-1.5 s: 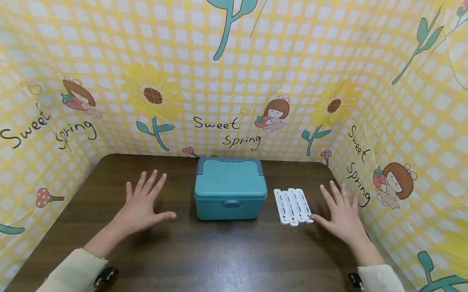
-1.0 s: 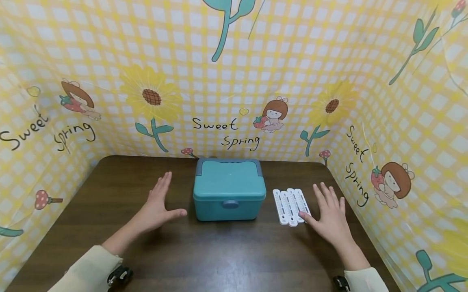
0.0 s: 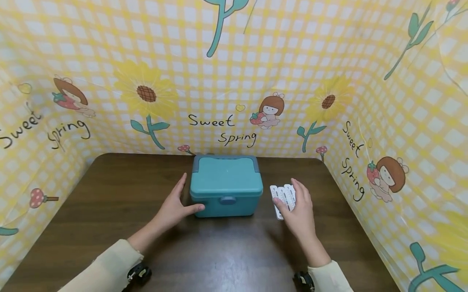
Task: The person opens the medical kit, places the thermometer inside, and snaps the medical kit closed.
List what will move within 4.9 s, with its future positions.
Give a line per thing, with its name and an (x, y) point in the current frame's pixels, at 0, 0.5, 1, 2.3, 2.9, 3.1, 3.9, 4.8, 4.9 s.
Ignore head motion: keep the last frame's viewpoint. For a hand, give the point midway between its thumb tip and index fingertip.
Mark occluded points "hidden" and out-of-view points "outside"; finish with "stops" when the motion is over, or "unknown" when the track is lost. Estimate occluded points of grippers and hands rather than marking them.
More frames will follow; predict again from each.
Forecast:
left hand: (188, 188) (191, 186) (192, 186) (197, 185) stops
right hand: (274, 188) (263, 186) (252, 190) (225, 198) (224, 196) (223, 195) (224, 195) (225, 201) (225, 201)

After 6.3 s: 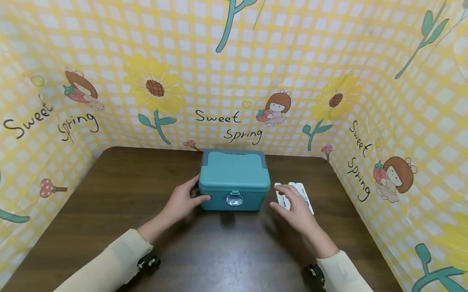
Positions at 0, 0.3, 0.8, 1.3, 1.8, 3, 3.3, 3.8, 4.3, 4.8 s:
left hand: (199, 183) (196, 182) (199, 179) (198, 180) (198, 179) (199, 159) (199, 154) (199, 148) (200, 147) (200, 152)
right hand: (263, 195) (263, 189) (259, 184) (258, 185) (259, 184) (263, 165) (261, 160) (261, 153) (258, 152) (256, 155)

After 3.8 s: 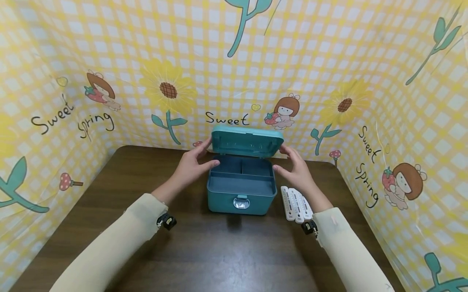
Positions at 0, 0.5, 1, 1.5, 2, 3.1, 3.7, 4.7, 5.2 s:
left hand: (209, 149) (209, 148) (209, 152) (208, 154) (207, 159) (207, 164) (206, 165) (205, 170) (206, 181)
right hand: (268, 155) (266, 154) (263, 157) (264, 159) (263, 164) (262, 168) (262, 169) (268, 172) (281, 178)

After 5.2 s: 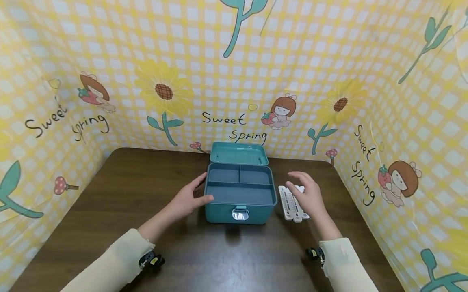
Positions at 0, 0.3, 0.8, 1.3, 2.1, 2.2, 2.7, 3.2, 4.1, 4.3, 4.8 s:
thermometer in white case: (302, 202) (302, 202) (302, 202) (302, 202) (302, 202) (302, 202) (302, 202) (314, 200) (314, 200) (315, 200) (315, 194)
left hand: (203, 182) (205, 189) (207, 189) stops
right hand: (279, 178) (288, 182) (301, 189) (305, 195) (304, 200) (304, 201) (304, 206) (304, 210) (308, 213) (311, 212) (315, 207)

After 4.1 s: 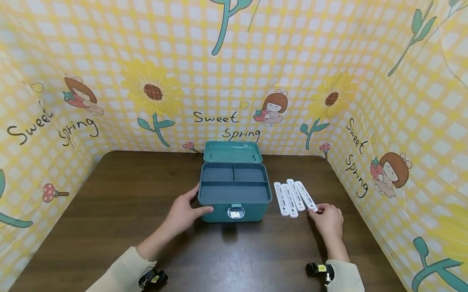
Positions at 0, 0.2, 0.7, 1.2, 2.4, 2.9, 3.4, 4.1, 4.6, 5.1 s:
thermometer in white case: (306, 196) (307, 196) (310, 190) (308, 177) (297, 168) (288, 173) (276, 180) (265, 185) (257, 186) (249, 186)
right hand: (304, 208) (306, 207) (310, 203) (310, 189) (305, 175) (297, 178) (286, 181) (274, 182) (267, 184) (258, 185)

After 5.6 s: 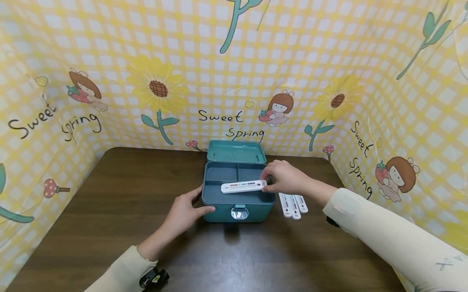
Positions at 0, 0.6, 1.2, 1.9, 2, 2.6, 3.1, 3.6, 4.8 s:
thermometer in white case: (244, 187) (236, 188) (230, 188) stops
right hand: (254, 186) (246, 189) (240, 187) (239, 190) (239, 190) (239, 190) (239, 190) (242, 187) (277, 179)

